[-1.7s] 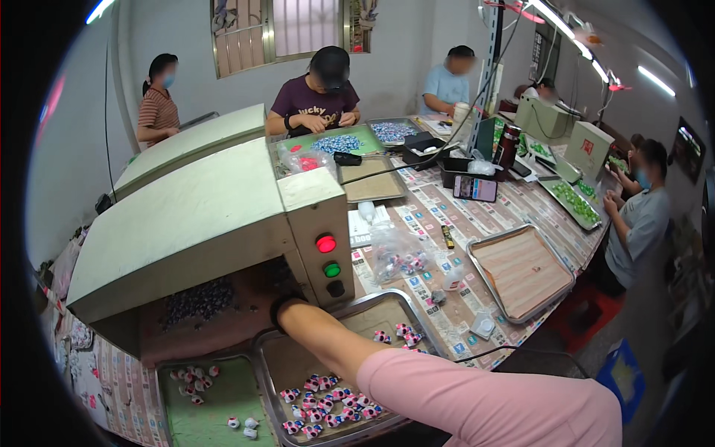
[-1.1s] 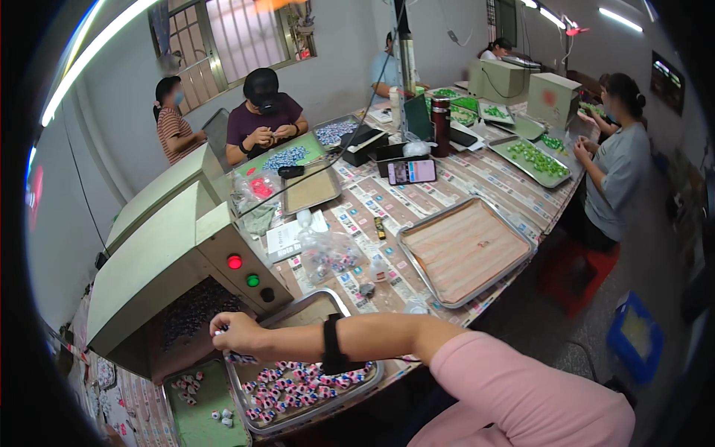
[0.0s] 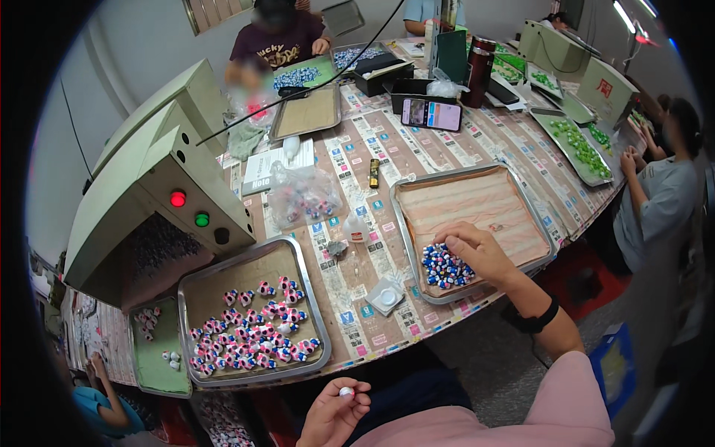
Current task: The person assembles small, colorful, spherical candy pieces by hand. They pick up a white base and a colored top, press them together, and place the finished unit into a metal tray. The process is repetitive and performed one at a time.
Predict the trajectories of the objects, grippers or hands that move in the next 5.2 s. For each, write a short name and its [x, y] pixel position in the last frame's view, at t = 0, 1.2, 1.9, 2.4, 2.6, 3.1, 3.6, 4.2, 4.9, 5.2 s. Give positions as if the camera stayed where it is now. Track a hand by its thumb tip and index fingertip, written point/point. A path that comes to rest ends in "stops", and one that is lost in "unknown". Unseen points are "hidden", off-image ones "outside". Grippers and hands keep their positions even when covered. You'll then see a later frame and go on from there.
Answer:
white and pink round base: [346, 392] [349, 369] [359, 372] [366, 369] [371, 362] [373, 362] [376, 370] hidden hidden hidden
small blue top piece: hidden hidden [399, 291] [395, 296] [391, 308] [376, 361] [381, 368] hidden hidden hidden
left hand: [349, 395]/[354, 381] [341, 375]/[347, 355] [352, 376]/[361, 356] [356, 374]/[367, 357] [361, 368]/[371, 350] [367, 367]/[373, 350] [372, 376]/[377, 359] [311, 330]/[300, 318] [164, 330]/[137, 324] [167, 325]/[148, 317]
right hand: [446, 247]/[438, 243] [449, 276]/[442, 269] [407, 294]/[402, 287] [402, 295]/[397, 290] [400, 311]/[394, 304] [385, 361]/[375, 353] [389, 371]/[376, 364] [394, 350]/[385, 343] [403, 349]/[396, 341] [407, 351]/[401, 343]

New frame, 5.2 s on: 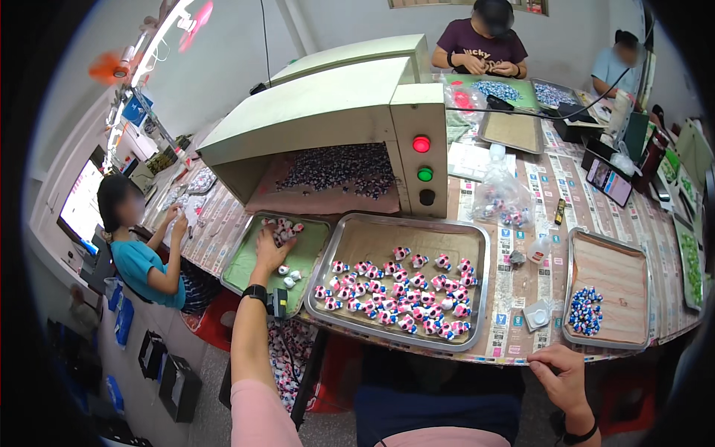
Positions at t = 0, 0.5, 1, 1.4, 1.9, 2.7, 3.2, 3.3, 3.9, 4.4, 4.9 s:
handful of white and pink round bases: [280, 236] [257, 239] [364, 312] [478, 360] [482, 365] [484, 364] [489, 364] [488, 364] [487, 366] [406, 323] [395, 296]
small blue top piece: hidden hidden hidden hidden [553, 317] [539, 322] [513, 361] [511, 362] [512, 367] hidden hidden
left hand: [292, 242]/[275, 224] [259, 231]/[258, 234] [325, 284]/[350, 289] [471, 348]/[484, 341] [486, 361]/[496, 352] [491, 363]/[501, 353] [494, 364]/[502, 353] [494, 365]/[501, 355] [497, 369]/[506, 358] [415, 323]/[416, 315] [391, 290]/[391, 285]
right hand: [533, 365]/[533, 357] [564, 341]/[565, 332] [585, 316]/[586, 309] [582, 327]/[582, 319] [554, 322]/[555, 314] [542, 328]/[544, 319] [515, 367]/[517, 355] [514, 368]/[516, 357] [514, 374]/[515, 361] [554, 352]/[554, 343] [599, 315]/[599, 308]

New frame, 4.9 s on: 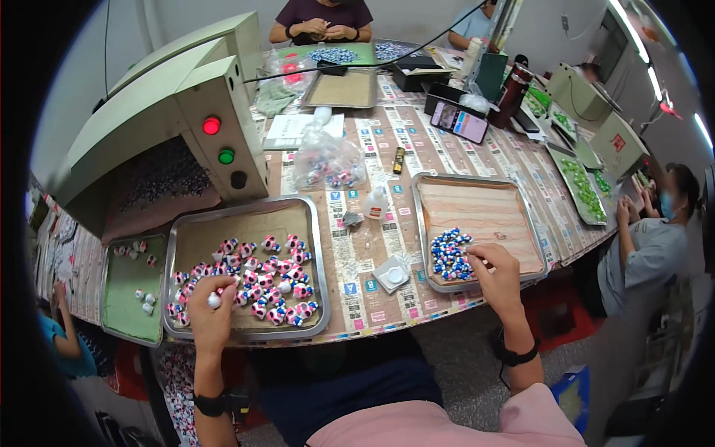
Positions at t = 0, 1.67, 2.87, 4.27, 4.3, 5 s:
handful of white and pink round bases: [216, 298] [356, 351] [359, 353] [286, 345] [292, 348] [344, 352]
small blue top piece: hidden [403, 272] [374, 348] hidden hidden hidden
small blue top piece: hidden hidden hidden [443, 245] [443, 245] [414, 286]
left hand: [231, 290]/[230, 285] [343, 349]/[359, 335] [360, 353]/[369, 340] [289, 347]/[291, 332] [296, 349]/[299, 336] [339, 348]/[347, 331]
right hand: [473, 258]/[471, 250] [410, 275]/[405, 270] [381, 351]/[373, 340] [441, 250]/[437, 239] [443, 250]/[439, 240] [417, 293]/[412, 285]

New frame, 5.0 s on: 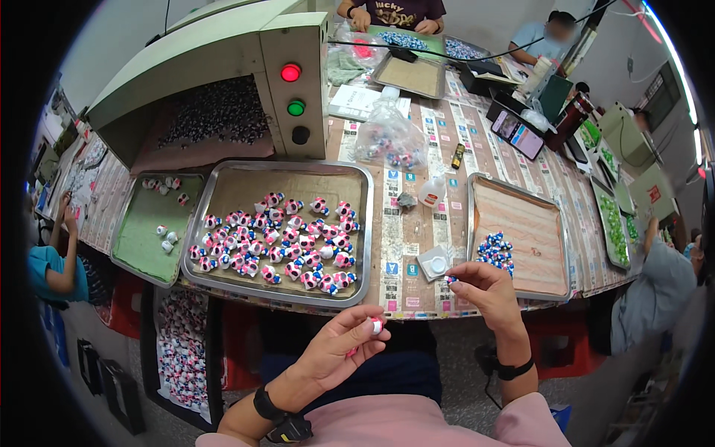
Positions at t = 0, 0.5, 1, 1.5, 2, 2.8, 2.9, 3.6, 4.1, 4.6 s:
handful of white and pink round bases: [371, 331] [368, 330] [377, 328] [394, 324] [392, 332] [272, 289] [275, 283] [308, 302] [372, 319] [375, 325]
small blue top piece: [451, 279] [446, 261] [443, 266] [408, 321] [404, 329] hidden hidden hidden hidden hidden
left hand: [368, 326]/[379, 311] [372, 330]/[381, 316] [377, 329]/[390, 315] [385, 327]/[397, 312] [388, 333]/[397, 321] [288, 289]/[287, 276] [286, 288]/[284, 275] [315, 315]/[314, 293] [360, 320]/[376, 306] [365, 322]/[381, 312]
right hand: [453, 287]/[450, 278] [450, 265]/[448, 256] [448, 266]/[445, 262] [416, 325]/[413, 312] [410, 334]/[407, 323] [489, 282]/[487, 273] [508, 269]/[508, 260] [486, 250]/[484, 242] [448, 281]/[447, 270] [444, 268]/[444, 261]

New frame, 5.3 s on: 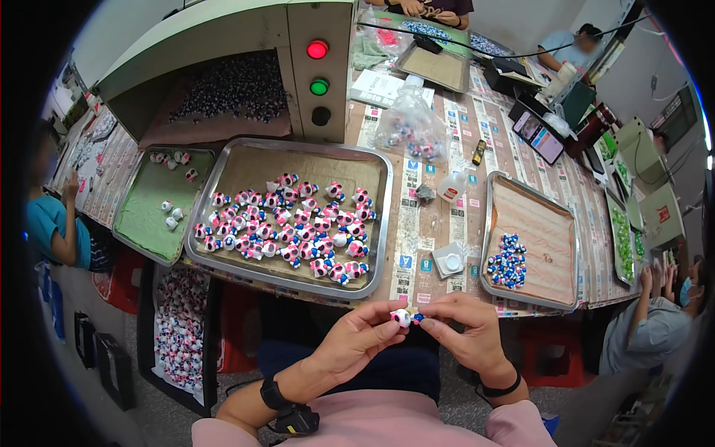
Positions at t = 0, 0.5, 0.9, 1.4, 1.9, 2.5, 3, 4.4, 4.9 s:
handful of white and pink round bases: [401, 318] [401, 328] [336, 283] hidden hidden hidden hidden hidden hidden
small blue top piece: [418, 318] [411, 327] [349, 280] hidden hidden hidden hidden hidden hidden
handful of white and pink round bases: [172, 213] [172, 213] [172, 213] [172, 213] [173, 215] [174, 216] [345, 319] [392, 333] [397, 327]
small blue top piece: hidden hidden hidden hidden hidden hidden hidden [457, 261] [447, 277]
left hand: [392, 324]/[405, 303] [395, 332]/[405, 315] [343, 294]/[334, 276] [213, 225]/[194, 205] [201, 187]/[193, 167] [168, 198]/[181, 188] [343, 303]/[362, 291] [390, 332]/[403, 316] [395, 329]/[410, 312]
right hand: [426, 324]/[423, 308] [419, 333]/[412, 318] [424, 320]/[420, 299] [444, 313]/[440, 302] [438, 321]/[435, 312] [518, 268]/[518, 258] [508, 261]/[509, 253] [460, 265]/[460, 258] [455, 284]/[455, 276]

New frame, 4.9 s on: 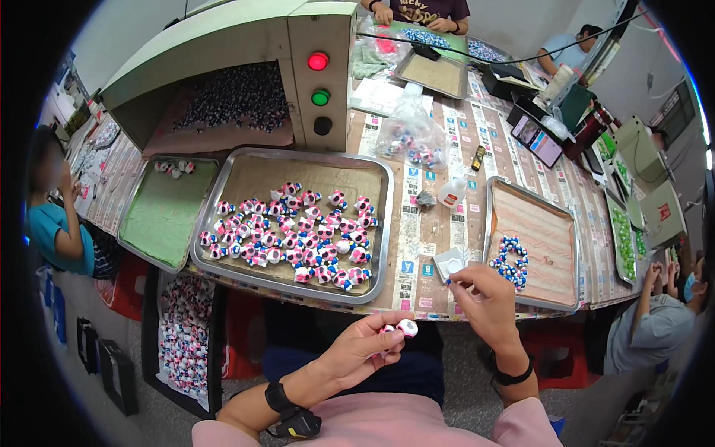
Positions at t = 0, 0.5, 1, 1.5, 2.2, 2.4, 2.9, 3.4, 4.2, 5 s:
handful of white and pink round bases: [399, 331] [398, 329] [398, 334] [266, 270] [315, 302] [363, 318] [386, 327] [391, 330] [403, 325] [405, 327]
small blue top piece: [448, 282] [418, 326] [417, 332] hidden hidden hidden hidden hidden hidden hidden
small blue top piece: hidden hidden hidden hidden hidden hidden [484, 286] [472, 277] [458, 266] [416, 329]
left hand: [398, 333]/[412, 316] [404, 338]/[409, 319] [409, 340]/[414, 324] [274, 281]/[271, 263] [317, 303]/[323, 278] [360, 322]/[369, 306] [382, 319]/[393, 302] [386, 326]/[398, 313] [397, 328]/[408, 313] [402, 333]/[406, 316]
right hand: [456, 288]/[455, 280] [425, 331]/[424, 319] [425, 335]/[420, 323] [512, 277]/[514, 265] [498, 277]/[499, 267] [500, 275]/[501, 265] [482, 297]/[478, 281] [473, 282]/[471, 273] [463, 270]/[461, 263] [424, 333]/[420, 321]

